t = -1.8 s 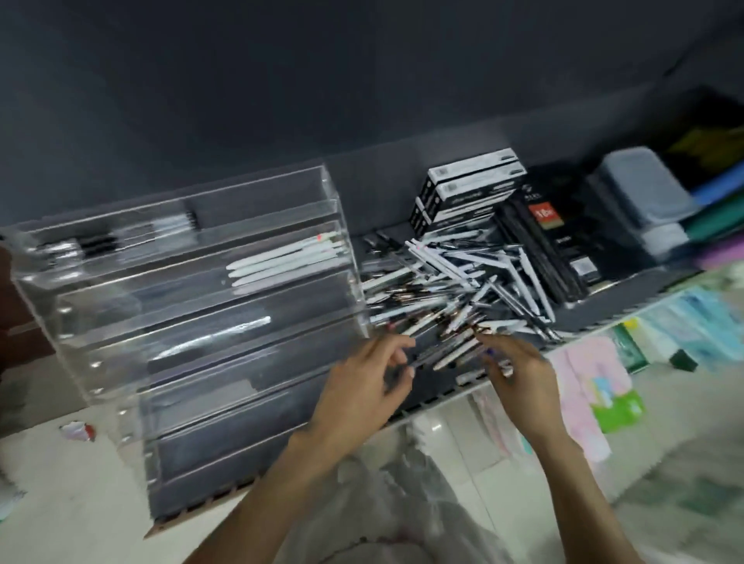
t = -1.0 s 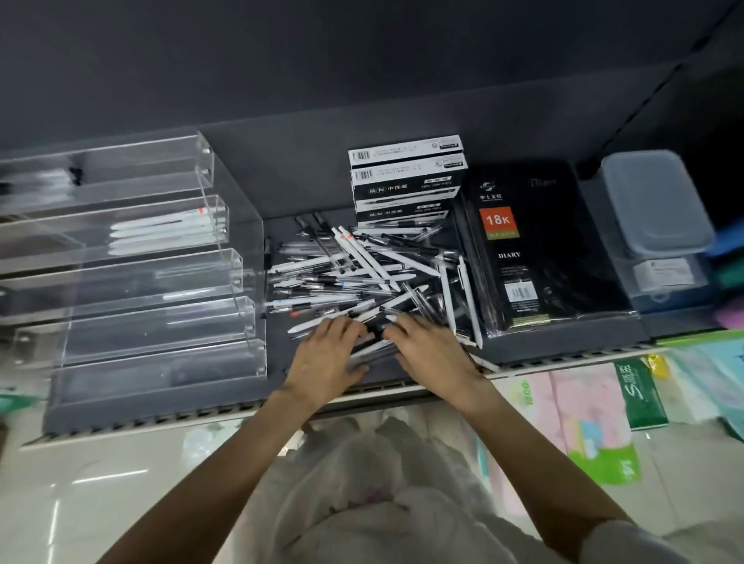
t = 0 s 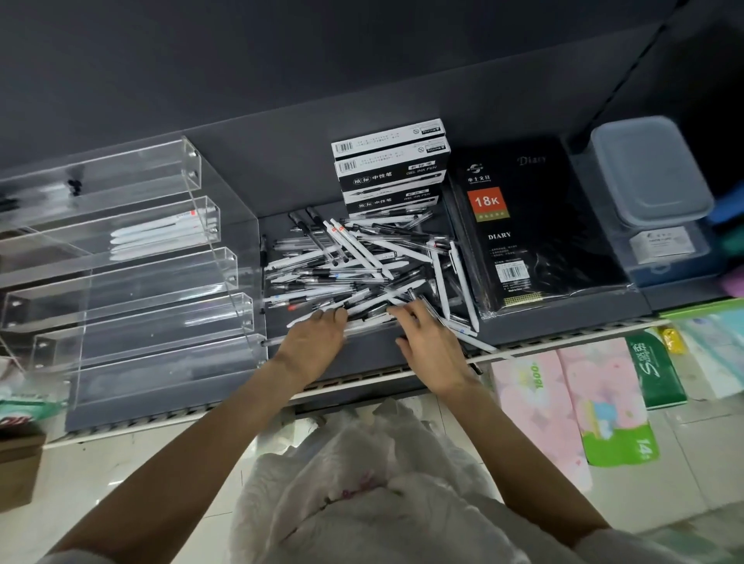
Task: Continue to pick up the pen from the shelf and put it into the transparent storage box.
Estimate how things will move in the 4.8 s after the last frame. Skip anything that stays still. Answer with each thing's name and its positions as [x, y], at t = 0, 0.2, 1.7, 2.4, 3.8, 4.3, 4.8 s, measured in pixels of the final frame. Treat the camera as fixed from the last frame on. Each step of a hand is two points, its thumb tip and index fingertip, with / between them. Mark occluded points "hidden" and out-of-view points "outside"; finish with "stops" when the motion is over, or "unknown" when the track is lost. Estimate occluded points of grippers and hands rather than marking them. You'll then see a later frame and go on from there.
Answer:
white pen: hidden hidden [358, 349] [359, 355] [316, 280] [283, 289] [269, 304]
clear pen with black grip: hidden hidden [358, 325] [371, 322] [304, 287] [274, 304] [258, 317]
clear pen with black grip: hidden hidden hidden [342, 302] [296, 300] [265, 309] [251, 329]
frosted translucent pen: hidden hidden hidden [348, 295] [299, 295] [265, 303] [253, 319]
frosted translucent pen: hidden hidden [345, 365] [339, 368] [324, 340] [289, 334] [259, 342]
left hand: [331, 330]/[338, 312] [331, 332]/[323, 314] [360, 319]/[378, 316] [365, 321]/[383, 317] [322, 289]/[329, 271] [287, 290]/[286, 269] [280, 313]/[281, 288]
right hand: [402, 345]/[393, 313] [401, 337]/[392, 303] [345, 300]/[346, 266] [352, 297]/[349, 267] [346, 319]/[349, 316] [334, 353]/[347, 342] [312, 334]/[314, 339]

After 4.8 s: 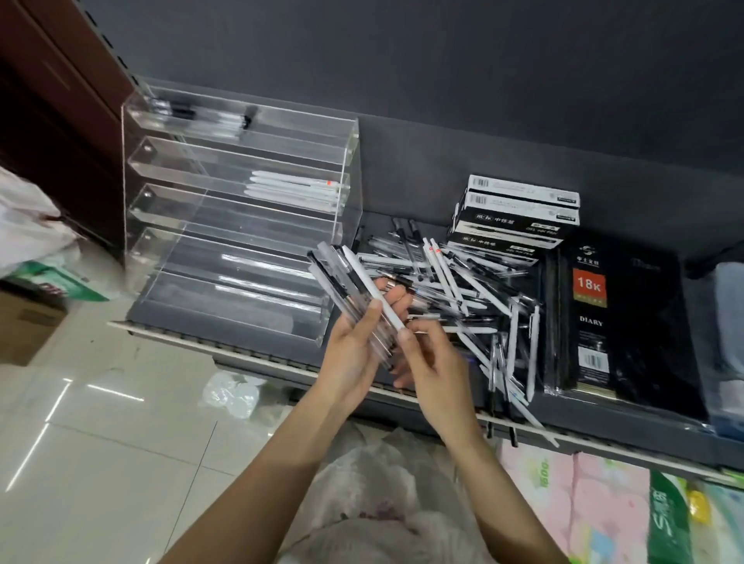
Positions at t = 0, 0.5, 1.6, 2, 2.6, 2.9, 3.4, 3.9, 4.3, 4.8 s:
white pen: [373, 288] [314, 287] [298, 179] stops
clear pen with black grip: [359, 295] [293, 291] [178, 216] [161, 207] [172, 106] [191, 111] [197, 111] stops
clear pen with black grip: [348, 302] [280, 295] [166, 225] [153, 222] [116, 220] [123, 209] [137, 193] [160, 196] [197, 88] [160, 103]
frosted translucent pen: [353, 295] [282, 288] [151, 208] [138, 203] [96, 204] [103, 194] [117, 178] [137, 186] [130, 207] [114, 204]
frosted translucent pen: [349, 317] [281, 313] [156, 234] [145, 230] [110, 229] [117, 219] [127, 203] [143, 215] [141, 232] [127, 227]
left hand: [379, 300]/[389, 279] [313, 303]/[330, 283] [182, 220]/[192, 200] [163, 211]/[194, 196] [129, 208]/[139, 198] [131, 197]/[149, 179] [147, 184]/[161, 171] [167, 198]/[185, 196] [163, 213]/[171, 206] [147, 208]/[153, 199]
right hand: [400, 332]/[398, 337] [322, 327]/[330, 316] [300, 180]/[297, 181] [164, 230]/[163, 217] [194, 106]/[186, 104] [206, 112]/[200, 108] [120, 134]/[126, 132] [136, 166]/[141, 149] [168, 90]/[161, 79] [158, 101]/[157, 101]

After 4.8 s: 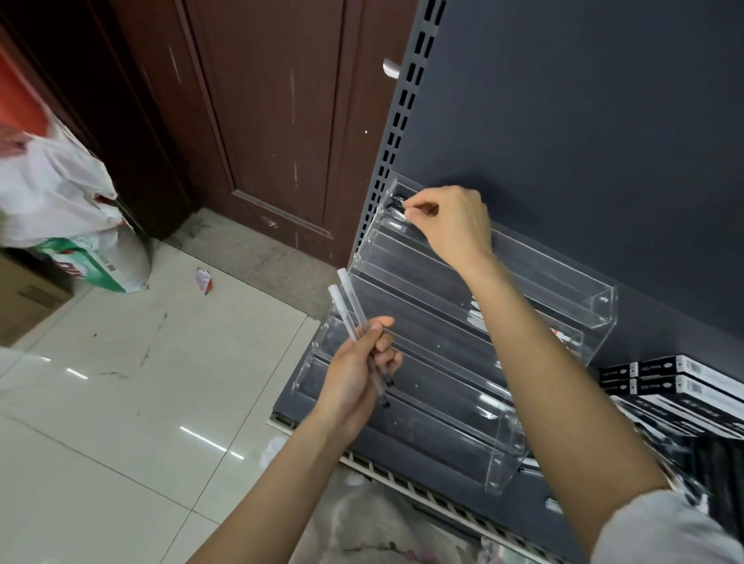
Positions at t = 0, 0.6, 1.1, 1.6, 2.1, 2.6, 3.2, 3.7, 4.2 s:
clear pen with black grip: [409, 206] [442, 230] [442, 230] [442, 230] [442, 230] hidden hidden hidden hidden
frosted translucent pen: [363, 322] [369, 311] [571, 273] [536, 288] [553, 297] stops
frosted translucent pen: [357, 343] [358, 327] [404, 347] [431, 353] [458, 336] [579, 277] [548, 291] stops
left hand: [379, 323]/[397, 320] [384, 313]/[409, 305] [422, 324]/[447, 350] [452, 339]/[461, 356] [488, 323]/[493, 337] [537, 255]/[524, 215] [500, 279]/[506, 271] [536, 294]/[541, 270] [620, 542]/[632, 521]
right hand: [410, 206]/[404, 202] [382, 344]/[384, 331] [587, 297]/[583, 282] [569, 296]/[556, 293] [565, 324]/[558, 310] [637, 296]/[639, 292] [588, 295]/[577, 296] [647, 323]/[641, 311] outside

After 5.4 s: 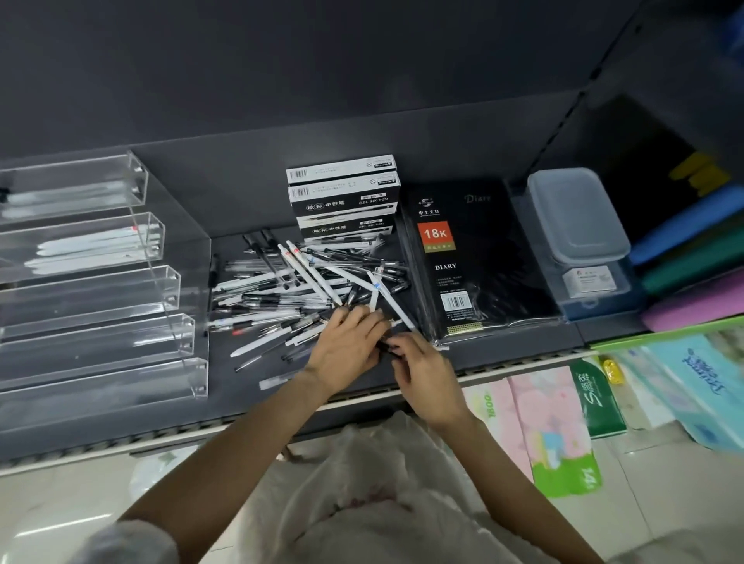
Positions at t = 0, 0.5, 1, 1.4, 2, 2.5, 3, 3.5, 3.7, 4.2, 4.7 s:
white pen: hidden hidden hidden [331, 298] [255, 304] [228, 339] [219, 336] [172, 250] [172, 285] [182, 338] [156, 338]
white pen: hidden hidden hidden hidden [201, 207] [132, 255] [52, 301] [46, 308] [45, 317] outside outside
clear pen with black grip: hidden hidden hidden hidden [286, 240] [244, 272] [200, 274] [174, 294] [175, 300] [162, 322] [147, 346]
clear pen with black grip: hidden hidden hidden hidden [248, 291] [224, 293] [188, 339] [180, 336] [180, 334] [157, 371] [152, 380]
left hand: [373, 353]/[380, 324] [371, 325]/[366, 317] [341, 345]/[350, 319] [339, 301]/[339, 281] [279, 265]/[312, 268] [250, 292]/[276, 293] [215, 295]/[236, 297] [181, 287]/[206, 267] [179, 288]/[203, 267] [179, 328]/[205, 315] [158, 334]/[171, 323]
right hand: [398, 363]/[390, 342] [400, 384]/[401, 346] [376, 362]/[381, 330] [358, 309]/[360, 280] [295, 181]/[292, 147] [239, 221]/[226, 224] [211, 282]/[218, 276] [210, 280]/[209, 277] [183, 323]/[191, 319] [138, 278]/[146, 275] [205, 312]/[204, 306]

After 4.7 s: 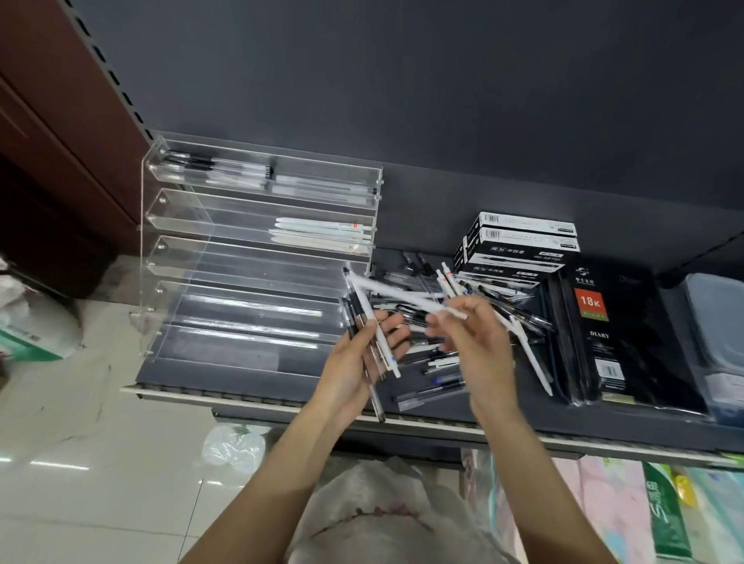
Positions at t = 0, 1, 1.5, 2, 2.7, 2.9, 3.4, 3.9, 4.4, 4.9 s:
white pen: [373, 323] [343, 375] [241, 339] [216, 324] [239, 289] [238, 259] [319, 217] stops
white pen: [407, 298] [350, 366] [235, 323] [259, 252] [311, 226] stops
clear pen with black grip: [366, 328] [340, 381] [235, 339] [215, 325] [236, 293] [246, 279] [247, 288] [237, 286] [225, 290] [230, 151]
clear pen with black grip: [363, 358] [343, 397] [232, 354] [205, 338] [232, 305] [243, 291] [241, 295] [231, 295] [206, 292] [178, 282]
left hand: [375, 321]/[393, 315] [337, 359]/[345, 336] [227, 318]/[237, 301] [200, 301]/[214, 282] [225, 265]/[231, 254] [238, 250]/[247, 237] [237, 258]/[246, 242] [223, 256]/[230, 242] [207, 270]/[228, 261] [160, 265]/[178, 259]
right hand: [437, 315]/[442, 310] [383, 389]/[388, 389] [247, 340]/[258, 331] [280, 276]/[278, 269] [284, 226]/[282, 221] [249, 281]/[252, 274] [350, 219]/[342, 220] [306, 222]/[308, 225] [235, 292]/[232, 290] [232, 142]/[230, 140]

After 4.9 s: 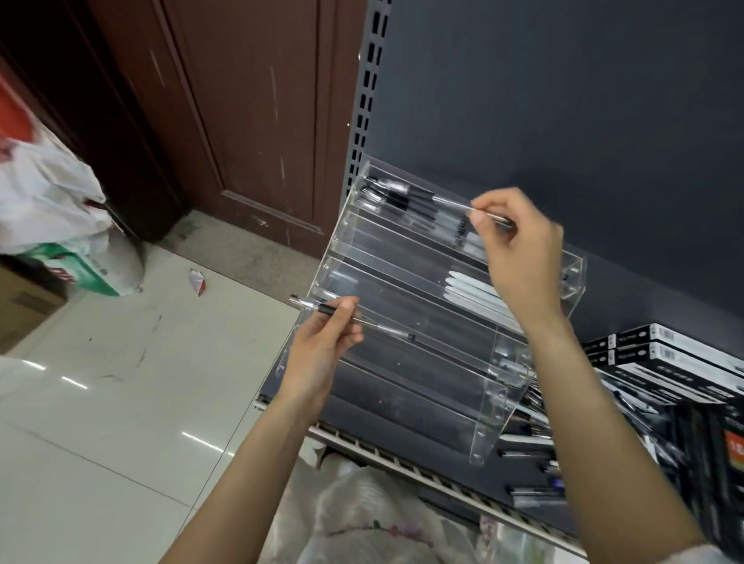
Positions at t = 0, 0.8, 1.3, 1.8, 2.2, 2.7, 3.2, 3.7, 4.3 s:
clear pen with black grip: [448, 203] [402, 198] [392, 193] [417, 205] stops
clear pen with black grip: [351, 319] [363, 305] [366, 308] [372, 291] [397, 259] [379, 264] [379, 264] hidden hidden
left hand: [349, 303]/[362, 299] [358, 289]/[374, 287] [362, 292]/[377, 289] [372, 279]/[379, 278] [320, 270]/[311, 240] [322, 276]/[317, 258] [552, 490]/[566, 473] [569, 501]/[579, 445] [567, 493]/[575, 456]
right hand: [481, 210]/[477, 206] [422, 215]/[408, 214] [386, 197]/[376, 191] [400, 305]/[395, 290] [415, 259]/[398, 249] [401, 251]/[391, 237] [564, 504]/[564, 474] [596, 508]/[624, 459] [598, 511]/[607, 484]

